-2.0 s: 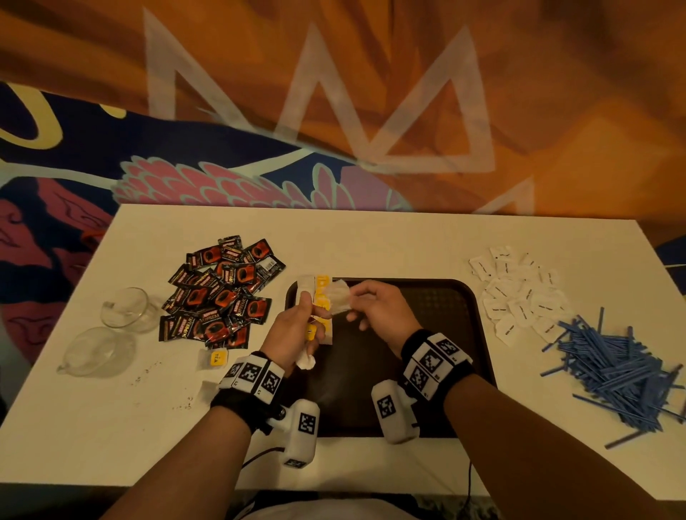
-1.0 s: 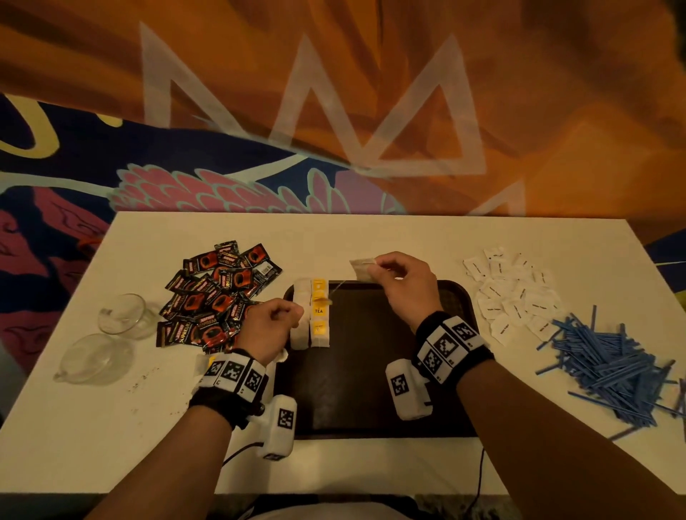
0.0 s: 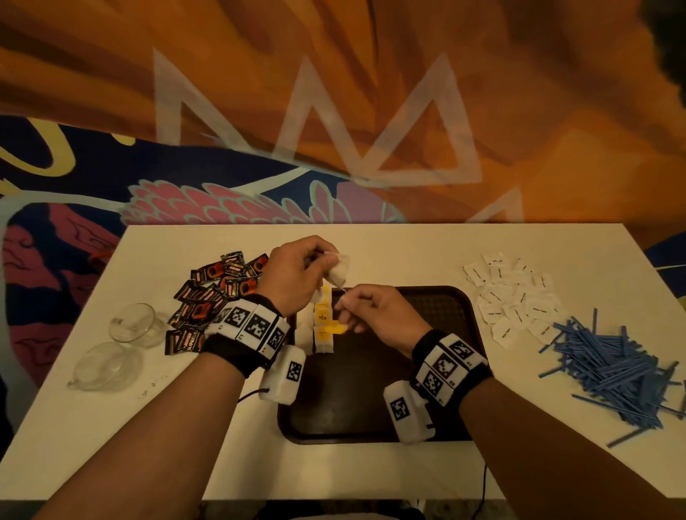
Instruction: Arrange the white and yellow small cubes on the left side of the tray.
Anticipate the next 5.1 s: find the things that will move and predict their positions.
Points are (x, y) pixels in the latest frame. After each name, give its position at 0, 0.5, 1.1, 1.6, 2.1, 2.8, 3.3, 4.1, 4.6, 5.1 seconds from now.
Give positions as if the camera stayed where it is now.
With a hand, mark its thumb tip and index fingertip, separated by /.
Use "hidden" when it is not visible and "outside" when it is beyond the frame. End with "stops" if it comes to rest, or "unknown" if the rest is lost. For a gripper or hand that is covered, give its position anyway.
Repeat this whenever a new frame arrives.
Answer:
white tea bag with yellow tag: (338, 270) (346, 311) (327, 260) (335, 262) (315, 256) (322, 262) (327, 257) (348, 275) (341, 292) (340, 289)
white tea bag: hidden (316, 329) (317, 300) (319, 305) (306, 300) (317, 296) (321, 295) (333, 317) (323, 330) (315, 337)
left hand: (334, 255)/(337, 258) (341, 302)/(350, 299) (326, 258)/(330, 251) (335, 257)/(339, 245) (316, 254)/(316, 242) (319, 256)/(319, 247) (325, 256)/(326, 248) (343, 272)/(351, 270) (316, 281)/(323, 287) (326, 292)/(326, 296)
right hand: (343, 297)/(335, 309) (367, 271)/(364, 276) (359, 299)/(341, 306) (330, 291)/(325, 282) (336, 306)/(337, 309) (352, 308)/(342, 309) (348, 291)/(347, 287) (355, 265)/(354, 260) (345, 292)/(348, 291) (342, 290)/(344, 290)

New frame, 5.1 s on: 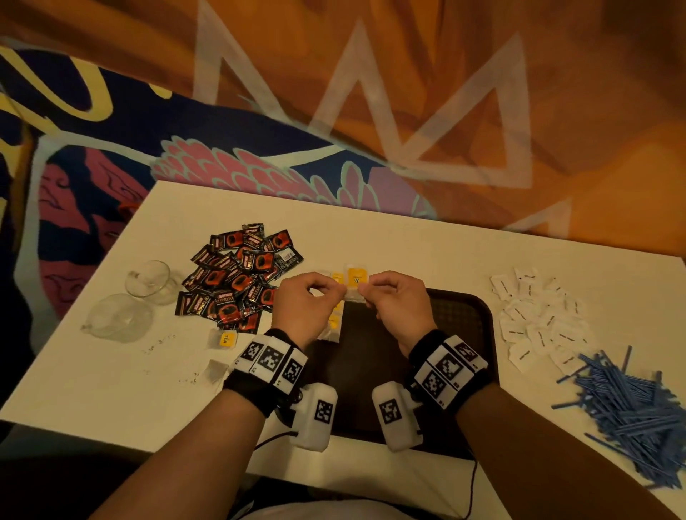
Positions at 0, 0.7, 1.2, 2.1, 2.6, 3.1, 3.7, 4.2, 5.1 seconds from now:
white tea bag with yellow tag: (356, 283) (339, 301) (329, 343) stops
white tea bag: (322, 328) (309, 335) (299, 365) (310, 354) (320, 322) (332, 319) (321, 318) (307, 340) hidden
white tea bag: hidden hidden hidden hidden (305, 330) (306, 331) (307, 332) (247, 368) (283, 347)
left hand: (341, 283)/(341, 288) (335, 297)/(333, 297) (326, 332)/(321, 338) (310, 309)/(315, 325) (303, 304)/(309, 312) (323, 313)/(326, 309) (316, 306)/(317, 306) (250, 322)/(265, 337) (271, 303)/(305, 323)
right hand: (358, 284)/(360, 285) (342, 303)/(344, 301) (325, 343)/(327, 350) (330, 336)/(336, 336) (332, 322)/(327, 314) (342, 313)/(333, 307) (322, 324)/(326, 322) (306, 344)/(312, 343) (283, 353)/(282, 345)

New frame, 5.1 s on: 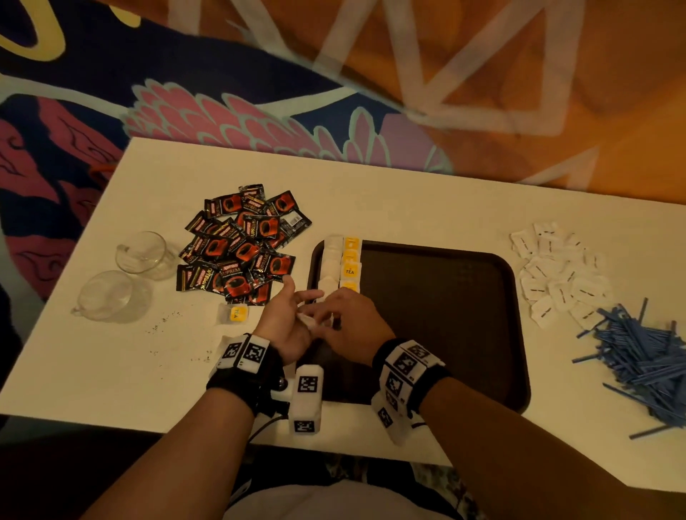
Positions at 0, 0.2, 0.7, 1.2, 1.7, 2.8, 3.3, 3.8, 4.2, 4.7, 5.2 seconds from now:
white tea bag: (309, 321) (341, 298) (351, 285) (325, 331) stops
white tea bag with yellow tag: (235, 313) (235, 313) (235, 313) (235, 313) (235, 313) (235, 313) (240, 324) (322, 322) (352, 323) (367, 331) (344, 331)
white tea bag with yellow tag: (226, 346) (226, 346) (226, 346) (226, 346) (226, 346) (238, 338) hidden hidden hidden (299, 328) (287, 341)
left hand: (289, 273)/(327, 293) (334, 277)/(349, 286) (346, 275)/(349, 273) (323, 315)/(320, 317) (323, 317)/(313, 312) (236, 338)/(235, 333) (236, 331)/(237, 327) (325, 315)/(319, 313) (352, 319)/(348, 315) (307, 333)/(308, 325) (292, 345)/(289, 338)
right hand: (310, 328)/(307, 319) (347, 297)/(350, 298) (349, 300)/(353, 291) (328, 325)/(330, 328) (359, 322)/(364, 319) (353, 316)/(348, 313) (358, 326)/(361, 324) (338, 311)/(335, 312) (364, 308)/(361, 308) (367, 315)/(367, 315) (344, 316)/(344, 319)

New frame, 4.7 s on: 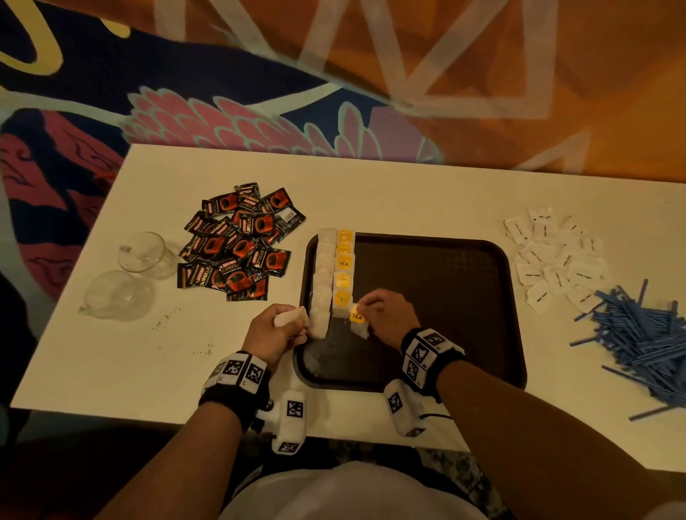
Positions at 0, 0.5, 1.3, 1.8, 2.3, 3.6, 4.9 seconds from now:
white tea bag with yellow tag: (358, 319) (337, 321) stops
white tea bag with yellow tag: (292, 318) (281, 332) (295, 331) (322, 330) (330, 331) (325, 341) (325, 341)
left hand: (300, 324)/(301, 316) (287, 336)/(284, 330) (292, 329)/(289, 325) (316, 320)/(319, 320) (327, 327)/(327, 323) (302, 349)/(313, 331) (330, 346)/(330, 318)
right hand: (359, 305)/(359, 305) (337, 307)/(337, 310) (348, 302)/(347, 300) (326, 326)/(329, 325) (336, 332)/(334, 326) (349, 323)/(353, 315) (342, 303)/(355, 275)

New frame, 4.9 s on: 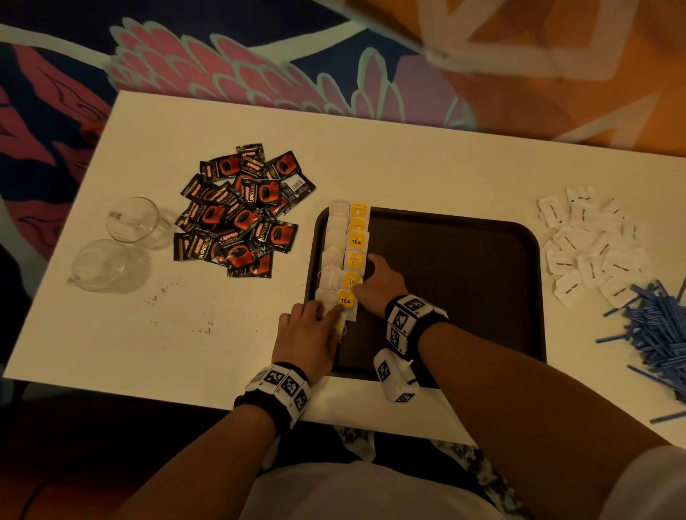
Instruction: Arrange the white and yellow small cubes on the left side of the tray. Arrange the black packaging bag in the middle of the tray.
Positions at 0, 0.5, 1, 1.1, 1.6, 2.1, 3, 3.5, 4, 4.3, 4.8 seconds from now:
bunch of black and red sachets: (243, 240) (243, 240) (243, 240) (247, 235) (257, 225) (249, 234) (331, 209) (362, 202) (358, 221) (353, 227) (369, 233)
left hand: (338, 332)/(339, 301) (305, 313)/(289, 292) (256, 252)/(220, 238) (249, 229)/(202, 221) (248, 224)/(241, 211) (248, 224)/(237, 208) (325, 200)/(300, 181) (362, 229)/(370, 212) (366, 196)/(379, 200) (357, 187)/(378, 203) (350, 163)/(403, 197)
right hand: (353, 286)/(369, 255) (395, 290)/(402, 260) (394, 290)/(394, 278) (383, 290)/(385, 280) (345, 275)/(347, 269) (282, 223)/(295, 231) (327, 191)/(325, 189) (379, 173)/(376, 199) (366, 225)/(372, 236) (354, 270)/(381, 209) (354, 293)/(372, 221)

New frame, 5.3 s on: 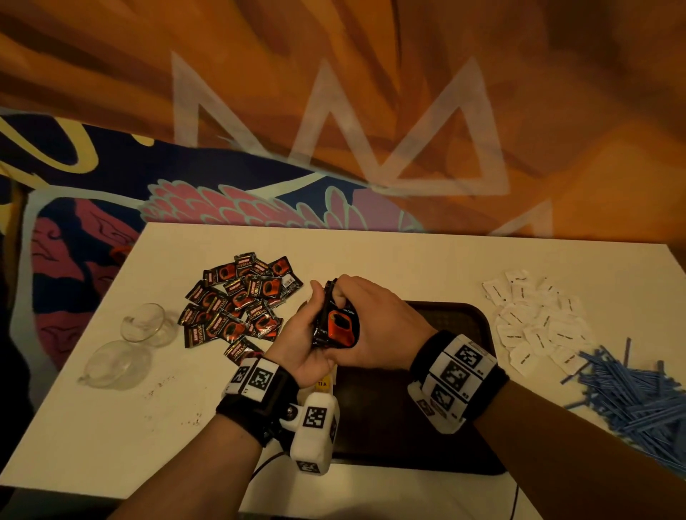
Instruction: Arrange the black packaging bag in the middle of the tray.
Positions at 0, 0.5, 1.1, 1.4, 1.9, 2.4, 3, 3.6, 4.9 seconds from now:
bunch of black and red sachets: (337, 321) (332, 319) (327, 333) (285, 351) (247, 366) (258, 364) (329, 335) (300, 346) (303, 346)
black and red sachet: hidden hidden (334, 328) (365, 317) (353, 305) stops
black and red sachet: hidden hidden hidden (286, 352) (248, 369) (258, 366) (337, 336) (385, 313) (376, 304)
left hand: (318, 278)/(356, 295) (340, 299)/(349, 301) (325, 295)/(334, 312) (285, 313)/(298, 327) (250, 334)/(264, 344) (259, 337)/(274, 342) (339, 306)/(338, 318) (309, 309)/(308, 332) (309, 320)/(313, 328)
right hand: (325, 355)/(341, 309) (332, 332)/(353, 302) (346, 337)/(348, 332) (372, 325)/(374, 323) (359, 313)/(364, 314) (361, 313)/(367, 311) (344, 339)/(349, 335) (392, 318)/(396, 316) (381, 316)/(384, 315)

